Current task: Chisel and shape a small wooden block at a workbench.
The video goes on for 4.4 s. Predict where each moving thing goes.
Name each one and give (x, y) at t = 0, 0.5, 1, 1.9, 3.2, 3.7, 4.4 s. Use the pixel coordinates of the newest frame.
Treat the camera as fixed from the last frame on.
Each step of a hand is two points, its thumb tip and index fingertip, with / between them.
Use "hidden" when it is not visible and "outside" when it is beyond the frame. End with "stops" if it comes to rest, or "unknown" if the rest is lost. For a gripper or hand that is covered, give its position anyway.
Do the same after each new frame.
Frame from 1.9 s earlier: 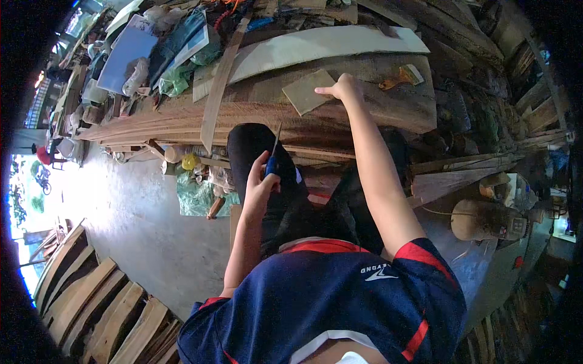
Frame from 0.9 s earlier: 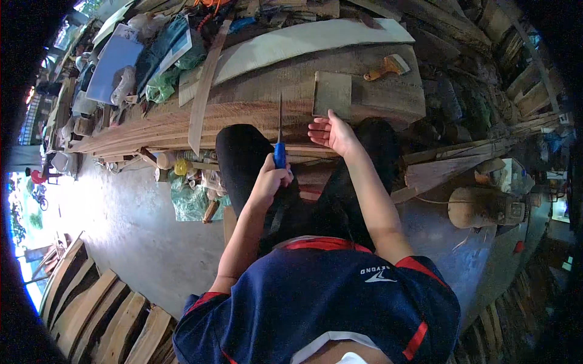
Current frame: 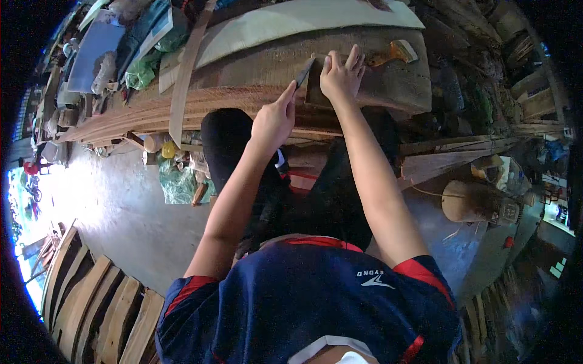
blue-handled chisel: (295, 87) (301, 87) (300, 88) (299, 83) (302, 83) (301, 80) (309, 75)
left hand: (294, 103)/(294, 84) (298, 106)/(299, 86) (298, 103)/(298, 86) (297, 101)/(298, 83) (300, 91)/(300, 76) (297, 96)/(298, 79) (307, 90)/(307, 71)

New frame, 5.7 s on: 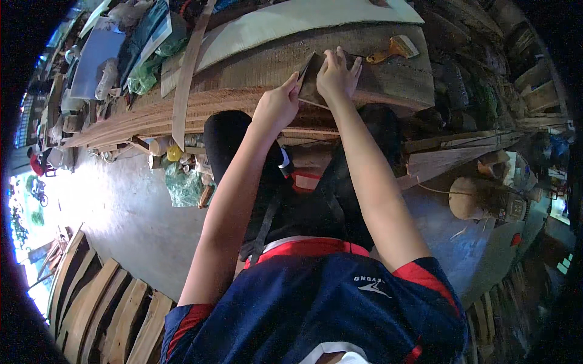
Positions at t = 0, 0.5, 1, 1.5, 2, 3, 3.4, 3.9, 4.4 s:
blue-handled chisel: (298, 84) (300, 78) (299, 76) (294, 86) (296, 80) (283, 111) (280, 120) (271, 147) (241, 139)
small square wooden block: (324, 84) (326, 82) (327, 80) (326, 83) (325, 81) (322, 82) (322, 70) (322, 70) (343, 65)
left hand: (295, 89)/(295, 73) (299, 92)/(299, 76) (300, 85)/(299, 70) (289, 99)/(290, 84) (293, 92)/(295, 78) (283, 124)/(278, 108) (278, 130)/(275, 116) (273, 155)/(270, 140) (261, 129)/(261, 124)
right hand: (325, 60)/(327, 49) (325, 61)/(327, 50) (325, 62)/(327, 51) (324, 63)/(326, 51) (325, 63)/(327, 51) (323, 59)/(325, 53) (327, 53)/(336, 49) (330, 82)/(327, 90) (344, 34)/(364, 39)

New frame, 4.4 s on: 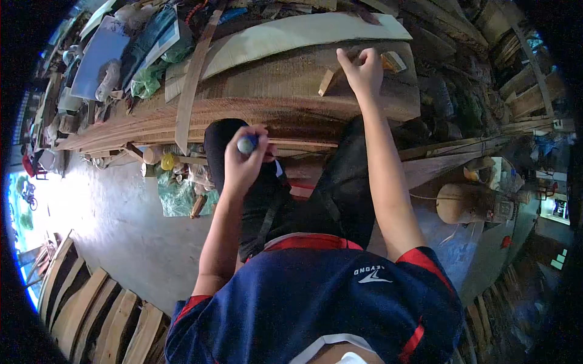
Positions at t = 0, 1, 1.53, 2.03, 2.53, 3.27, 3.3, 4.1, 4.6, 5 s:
blue-handled chisel: (247, 144) (296, 69) (300, 64) (300, 63) (296, 65) (306, 63) (305, 62) (302, 64) (296, 64) (295, 61)
small square wooden block: (341, 80) (331, 69) (334, 70) stops
left hand: (267, 135)/(266, 131) (264, 44)/(285, 50) (276, 35)/(293, 45) (271, 32)/(289, 41) (267, 37)/(287, 46) (284, 32)/(301, 44) (284, 31)/(302, 42) (277, 34)/(298, 39) (260, 35)/(282, 43) (258, 31)/(280, 38)
right hand: (343, 52)/(360, 56) (333, 46)/(339, 43) (339, 48)/(343, 51) (342, 50)/(346, 49) (344, 50)/(346, 55) stops

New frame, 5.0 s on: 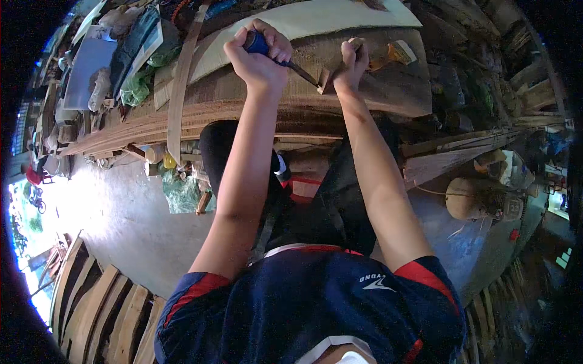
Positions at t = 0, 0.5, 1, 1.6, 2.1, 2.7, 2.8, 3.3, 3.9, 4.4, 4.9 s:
left hand: (237, 30)/(263, 35) (243, 36)/(268, 40) (236, 35)/(262, 39) (226, 30)/(252, 30) (238, 32)/(263, 37) (253, 25)/(279, 35) (253, 27)/(279, 36) (254, 27)/(280, 38) (260, 27)/(284, 39) (260, 34)/(286, 47) (257, 29)/(283, 38)

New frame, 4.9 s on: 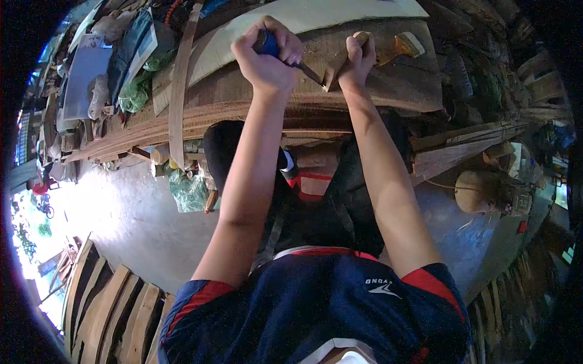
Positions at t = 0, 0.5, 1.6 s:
blue-handled chisel: (292, 62) (291, 66) (227, 179)
small square wooden block: (342, 61) (339, 62) (344, 76)
left hand: (250, 28)/(279, 36) (266, 38)/(293, 56) (180, 174)/(186, 183)
right hand: (347, 37)/(352, 40) (346, 37)/(353, 38) (339, 75)/(352, 63)

